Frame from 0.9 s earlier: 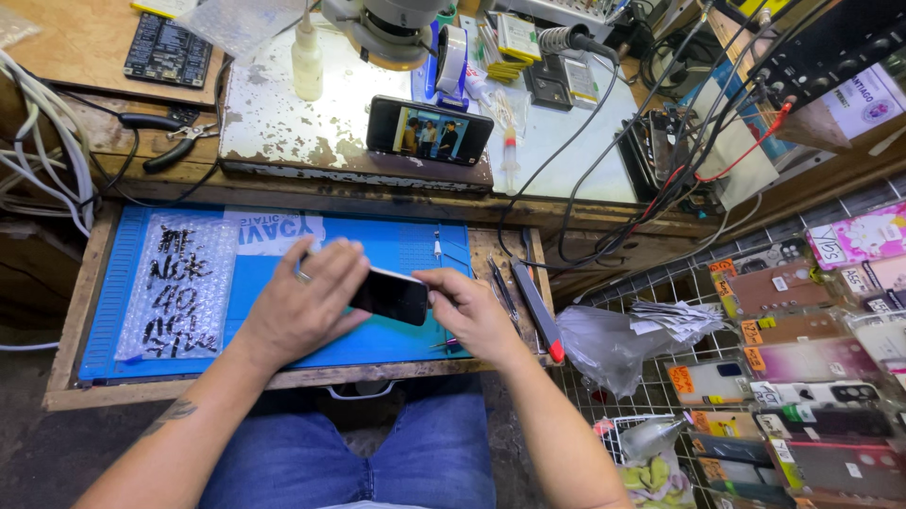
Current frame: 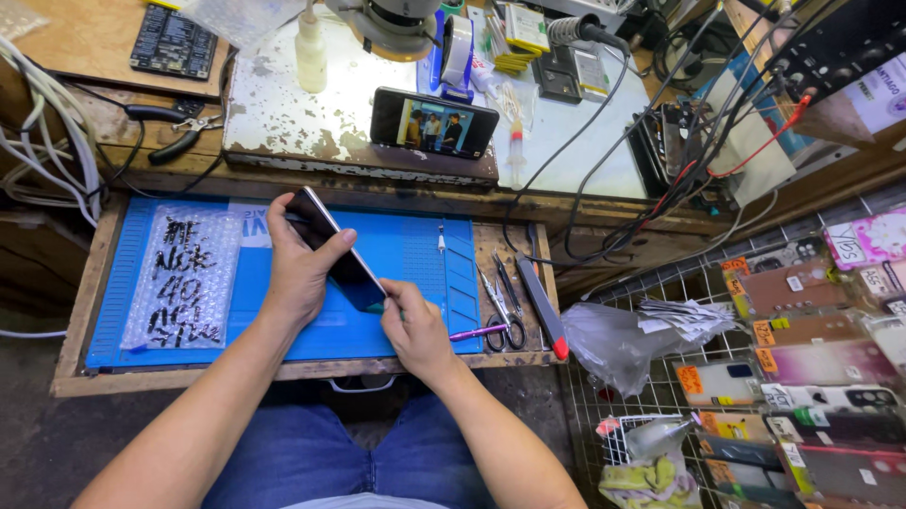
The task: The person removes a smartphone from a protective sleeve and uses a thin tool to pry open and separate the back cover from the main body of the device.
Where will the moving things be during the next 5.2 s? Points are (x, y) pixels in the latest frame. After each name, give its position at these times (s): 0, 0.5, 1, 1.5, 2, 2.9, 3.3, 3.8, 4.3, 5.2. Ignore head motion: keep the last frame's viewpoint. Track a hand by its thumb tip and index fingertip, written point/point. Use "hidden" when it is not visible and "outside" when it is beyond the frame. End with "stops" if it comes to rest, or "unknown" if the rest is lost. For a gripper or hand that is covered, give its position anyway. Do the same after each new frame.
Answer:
left hand: (351, 234)/(301, 193) (360, 244)/(301, 187) (363, 246)/(301, 185) (361, 249)/(298, 182) (362, 253)/(300, 183) (369, 253)/(304, 184) (368, 253)/(305, 185) (364, 251)/(303, 184) (358, 252)/(305, 185) (354, 241)/(311, 191)
right hand: (386, 300)/(383, 282) (386, 306)/(374, 282) (384, 302)/(371, 285) (385, 306)/(373, 278) (388, 291)/(384, 266) (385, 289)/(378, 270) (398, 278)/(393, 266) (409, 275)/(404, 265) (387, 287)/(380, 276) (380, 287)/(380, 273)

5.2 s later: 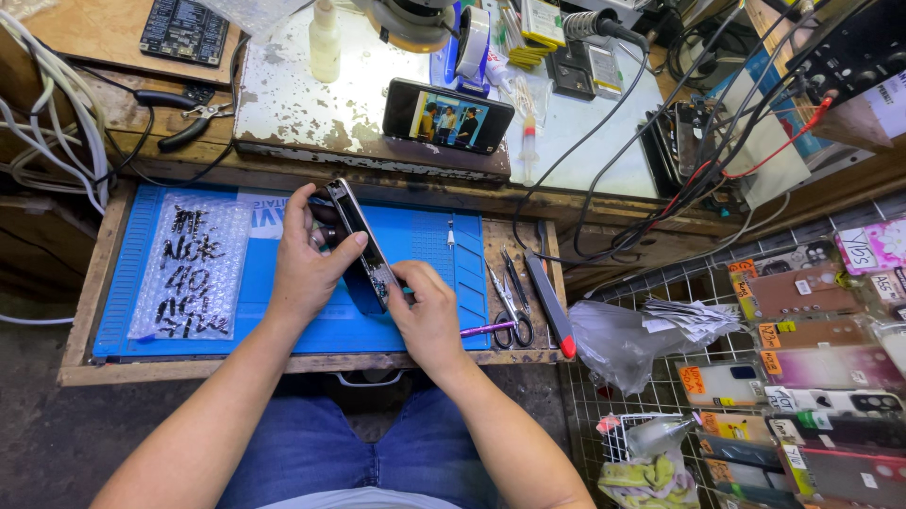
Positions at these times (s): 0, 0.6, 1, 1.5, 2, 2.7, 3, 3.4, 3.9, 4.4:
black smartphone body with screen: (347, 254) (344, 253) (345, 252) (341, 257) (334, 239) (339, 258) (333, 258) (318, 248) (312, 277) (305, 294)
silver phone back cover: (364, 242) (359, 242) (364, 241) (370, 240) (383, 243) (392, 250) (377, 239) stops
left hand: (362, 237)/(319, 186) (353, 232)/(312, 190) (358, 234)/(310, 190) (358, 235)/(313, 189) (355, 233)/(303, 185) (368, 250)/(318, 182) (365, 249)/(311, 182) (352, 237)/(297, 169) (341, 291)/(332, 201) (325, 320)/(324, 224)
right hand: (388, 284)/(388, 270) (391, 279)/(388, 265) (396, 276)/(395, 263) (408, 270)/(406, 257) (415, 275)/(413, 267) (431, 241)/(428, 238) (419, 220)/(419, 214) (434, 216)/(424, 206) (374, 304)/(370, 292) (397, 243)/(394, 237)

